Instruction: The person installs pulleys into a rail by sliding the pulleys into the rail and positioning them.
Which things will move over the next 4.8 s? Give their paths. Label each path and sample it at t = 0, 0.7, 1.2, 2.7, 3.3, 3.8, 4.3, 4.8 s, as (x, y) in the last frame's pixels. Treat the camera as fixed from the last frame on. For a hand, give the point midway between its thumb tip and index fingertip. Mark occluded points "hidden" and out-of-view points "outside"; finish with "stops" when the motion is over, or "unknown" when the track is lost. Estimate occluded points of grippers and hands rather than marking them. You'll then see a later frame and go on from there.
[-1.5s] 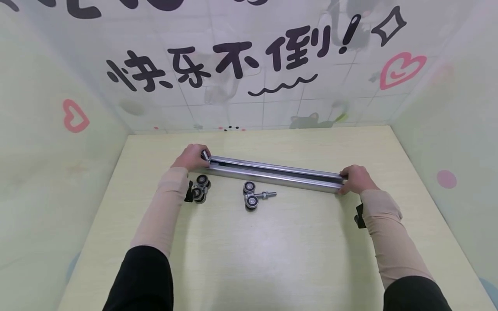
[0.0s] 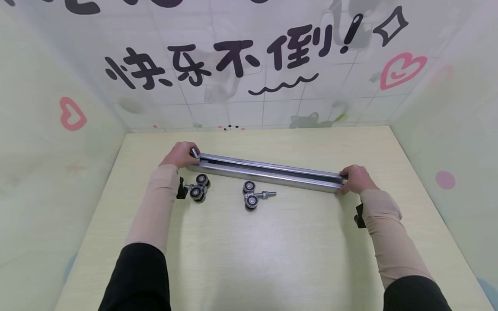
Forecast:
right hand: (333, 183) (332, 183) (333, 183) (332, 183) (283, 176) (262, 189) (259, 197) (260, 194)

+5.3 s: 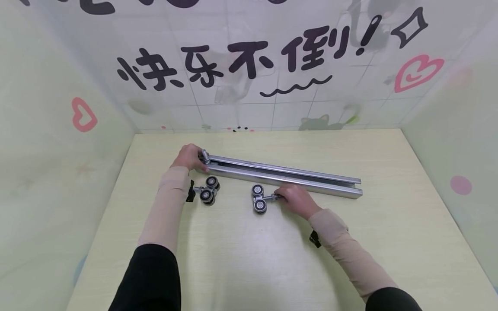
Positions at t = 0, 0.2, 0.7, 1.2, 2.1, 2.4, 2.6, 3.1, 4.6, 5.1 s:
right hand: (269, 196) (270, 196) (268, 195) (254, 195) (255, 196) (256, 198) stops

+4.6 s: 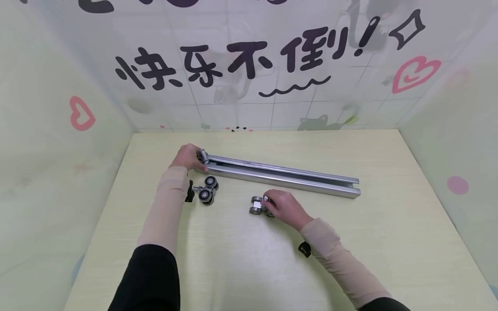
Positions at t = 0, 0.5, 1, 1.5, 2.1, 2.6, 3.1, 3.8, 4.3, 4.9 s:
metal four-wheel pulley with bolt: (261, 206) (261, 205) (266, 208) (280, 207) (301, 207) (316, 207) (327, 206) (341, 207) (354, 207) (366, 208)
right hand: (256, 203) (256, 200) (261, 201) (277, 200) (299, 200) (316, 201) (327, 201) (343, 202) (356, 202) (368, 202)

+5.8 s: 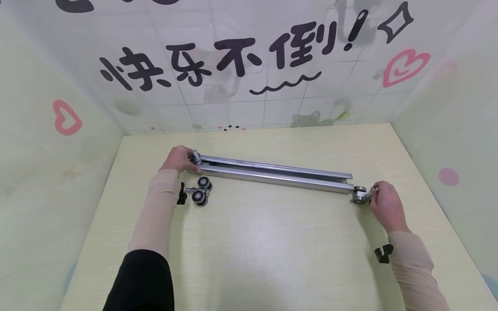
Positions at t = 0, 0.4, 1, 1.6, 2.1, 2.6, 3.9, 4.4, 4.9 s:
metal four-wheel pulley with bolt: (364, 194) (363, 188) (360, 184) (355, 182) (352, 182) (347, 180) (337, 178) stops
right hand: (366, 189) (366, 183) (361, 178) (355, 177) (351, 176) (345, 175) (329, 172) (330, 180) (330, 182)

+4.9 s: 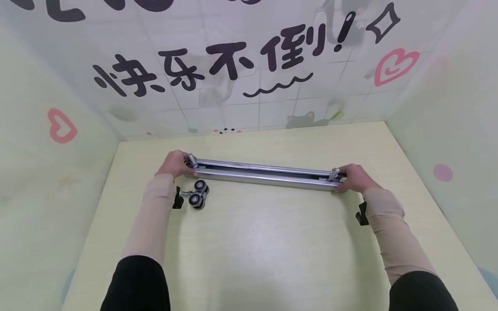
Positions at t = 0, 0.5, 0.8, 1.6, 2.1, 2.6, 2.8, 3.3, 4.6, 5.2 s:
metal four-wheel pulley with bolt: (334, 175) (334, 175) (334, 175) (334, 175) (334, 175) (336, 175) (336, 174) (335, 175) (318, 174) (306, 172)
left hand: (189, 171) (191, 168) (195, 155) (282, 155) (317, 170) (328, 177) (329, 177) (327, 177) (311, 176) (299, 175)

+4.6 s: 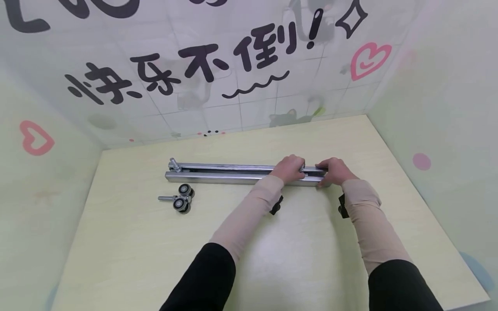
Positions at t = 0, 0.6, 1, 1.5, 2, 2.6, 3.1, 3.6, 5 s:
metal four-wheel pulley with bolt: (301, 170) (289, 169) (282, 169) (274, 168) (263, 168) (256, 167) (256, 168) (255, 167) (245, 168)
left hand: (294, 173) (282, 173) (275, 172) (268, 172) (258, 171) (251, 171) (251, 171) (251, 170) (242, 170)

